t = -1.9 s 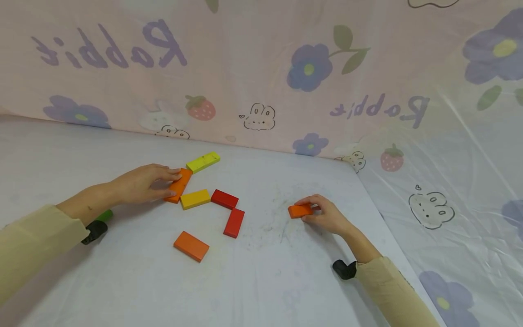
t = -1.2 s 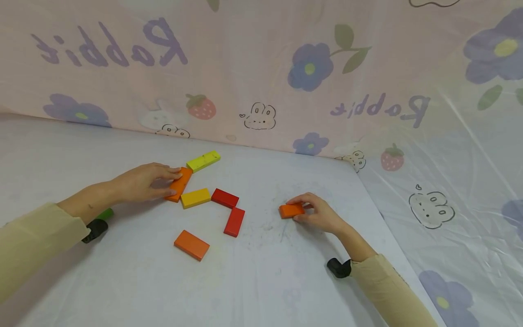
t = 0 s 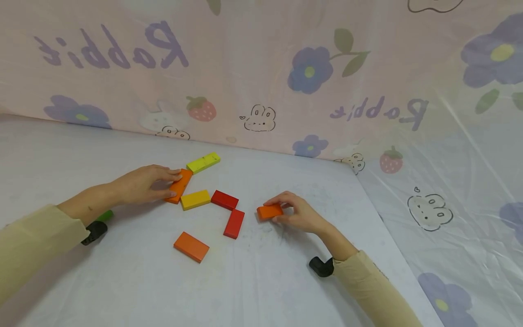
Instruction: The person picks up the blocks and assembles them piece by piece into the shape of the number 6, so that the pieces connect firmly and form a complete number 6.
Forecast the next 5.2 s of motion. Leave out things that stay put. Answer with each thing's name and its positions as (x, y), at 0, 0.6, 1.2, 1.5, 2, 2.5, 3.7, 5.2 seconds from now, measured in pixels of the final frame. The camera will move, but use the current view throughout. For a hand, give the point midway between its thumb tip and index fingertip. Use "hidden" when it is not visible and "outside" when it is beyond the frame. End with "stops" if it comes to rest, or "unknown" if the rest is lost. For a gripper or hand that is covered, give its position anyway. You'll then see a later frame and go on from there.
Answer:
orange block: (270, 212) (257, 214) (248, 218) (241, 222) (233, 226) (224, 232) (211, 241) (212, 242)
right hand: (271, 214) (257, 216) (249, 219) (243, 223) (234, 228) (224, 234) (212, 244) (238, 214)

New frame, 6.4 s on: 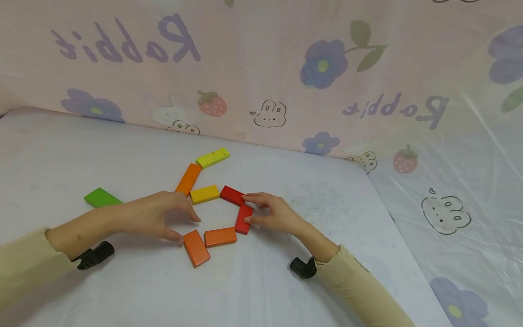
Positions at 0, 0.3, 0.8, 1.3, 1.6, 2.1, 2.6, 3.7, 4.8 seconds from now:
orange block: (196, 248) (196, 248) (195, 248) (192, 245) (188, 236) (187, 227) (194, 230) stops
left hand: (192, 235) (193, 243) (193, 243) (189, 241) (184, 233) (182, 225) (189, 229) (167, 217) (109, 205)

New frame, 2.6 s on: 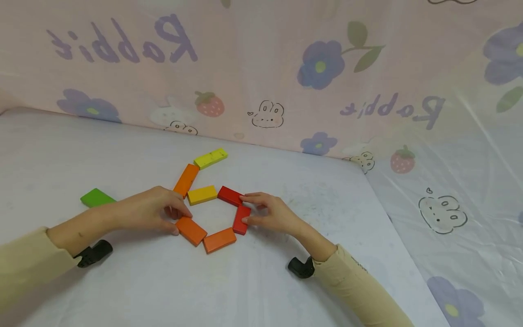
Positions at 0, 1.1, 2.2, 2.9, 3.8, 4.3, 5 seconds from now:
green block: (99, 200) (99, 200) (99, 200) (100, 203) (115, 204) (131, 203) (151, 202)
left hand: (186, 229) (164, 217) (105, 206) (100, 205) (118, 208) (133, 208) (156, 206)

